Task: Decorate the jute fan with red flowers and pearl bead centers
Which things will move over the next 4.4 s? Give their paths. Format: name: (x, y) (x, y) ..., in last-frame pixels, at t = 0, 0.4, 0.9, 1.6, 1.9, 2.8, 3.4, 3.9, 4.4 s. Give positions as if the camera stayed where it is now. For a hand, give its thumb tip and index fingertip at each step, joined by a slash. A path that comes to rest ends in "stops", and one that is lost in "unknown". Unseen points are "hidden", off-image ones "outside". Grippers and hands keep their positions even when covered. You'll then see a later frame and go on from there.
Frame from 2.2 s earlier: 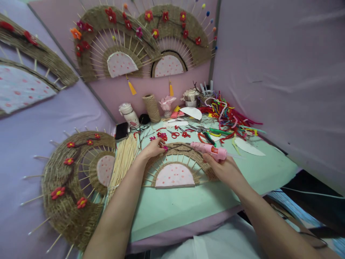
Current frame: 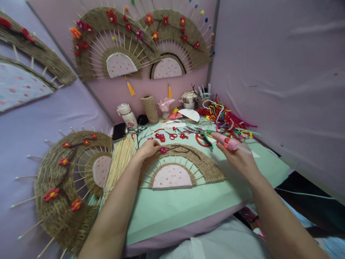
pink hot glue gun: (227, 142) (234, 148) (229, 150) (230, 157) stops
right hand: (219, 143)/(217, 139) (235, 151)/(238, 151) (221, 148)/(224, 142) (162, 150)/(165, 146) (165, 149)/(167, 146) (164, 149)/(166, 145) (163, 149)/(165, 145) (172, 139)/(175, 138) (218, 140)/(217, 142)

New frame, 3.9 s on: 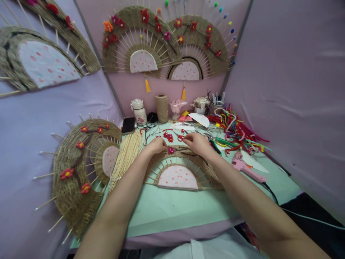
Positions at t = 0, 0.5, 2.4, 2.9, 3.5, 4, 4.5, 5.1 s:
pink hot glue gun: (244, 166) (244, 166) (247, 167) (245, 160) (241, 149) (217, 152) (215, 154) (214, 154)
tiny red flower bud: hidden hidden (149, 148) (149, 148) (163, 144) (178, 140) (184, 145) (184, 145)
left hand: (167, 149)/(167, 151) (167, 148)/(170, 145) (152, 138)/(152, 139) (149, 140)/(149, 142) (149, 143)/(151, 142) (179, 142)/(178, 140) (183, 145)/(185, 145) (183, 145)/(185, 144)
right hand: (182, 140)/(185, 139) (231, 148)/(229, 149) (252, 172)/(253, 172) unknown

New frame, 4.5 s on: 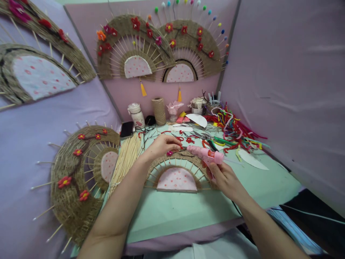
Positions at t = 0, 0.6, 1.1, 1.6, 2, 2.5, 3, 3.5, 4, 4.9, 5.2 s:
tiny red flower bud: (181, 147) (181, 147) (180, 146) (167, 146) hidden hidden hidden (168, 147) (168, 147) hidden hidden
left hand: (180, 147)/(182, 146) (180, 147)/(182, 146) (180, 145)/(181, 145) (166, 146)/(169, 146) (163, 147)/(165, 149) (164, 149)/(165, 150) (165, 148)/(166, 148) stops
right hand: (209, 160)/(209, 174) (209, 160)/(211, 174) (208, 161)/(212, 174) (212, 158)/(212, 167) (212, 158)/(214, 168) stops

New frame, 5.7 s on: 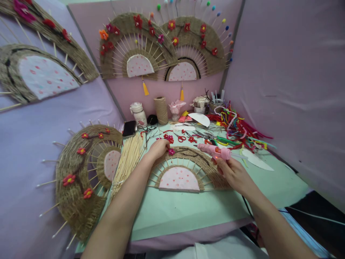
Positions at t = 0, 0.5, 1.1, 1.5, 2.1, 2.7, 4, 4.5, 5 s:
pink hot glue gun: (217, 153) (218, 152) (225, 152) (222, 146) (211, 142) (211, 142) (221, 146) (221, 146) (215, 142)
right hand: (216, 157)/(217, 166) (217, 157)/(219, 167) (223, 156)/(226, 169) (220, 148)/(224, 161) (211, 145)/(211, 154) (210, 143)/(210, 152) (221, 148)/(225, 160) (220, 149)/(226, 162) (214, 143)/(221, 154)

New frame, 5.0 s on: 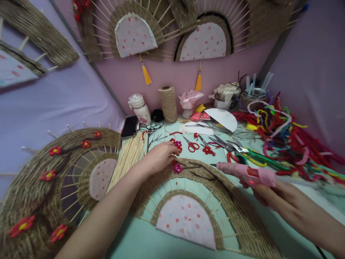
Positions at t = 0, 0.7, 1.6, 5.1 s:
pink hot glue gun: (252, 175) (203, 155) (201, 156) (264, 160)
left hand: (176, 157)/(179, 158) (178, 161)/(181, 164) (178, 160)/(181, 164) (168, 162)/(174, 158)
right hand: (252, 182)/(263, 200) (201, 156)/(210, 170) (199, 157)/(212, 170) (256, 152)/(244, 170)

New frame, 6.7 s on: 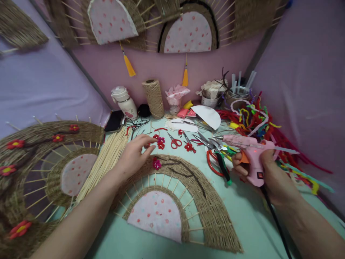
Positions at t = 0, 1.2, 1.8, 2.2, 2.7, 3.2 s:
pink hot glue gun: (252, 151) (246, 155) (242, 162) (210, 154) (202, 164) (200, 164)
red pipe-cleaner flower: (189, 147) (184, 144) (149, 154) (153, 158) (151, 163) (155, 163)
left hand: (155, 146)/(158, 143) (185, 148)/(186, 141) (152, 155)/(144, 149) (157, 160)/(151, 156) (157, 166)/(151, 157) (160, 168)/(154, 159)
right hand: (267, 147)/(236, 160) (258, 152)/(230, 163) (254, 163)/(223, 166) (216, 160)/(204, 177) (204, 171)/(203, 190) (200, 172)/(196, 187)

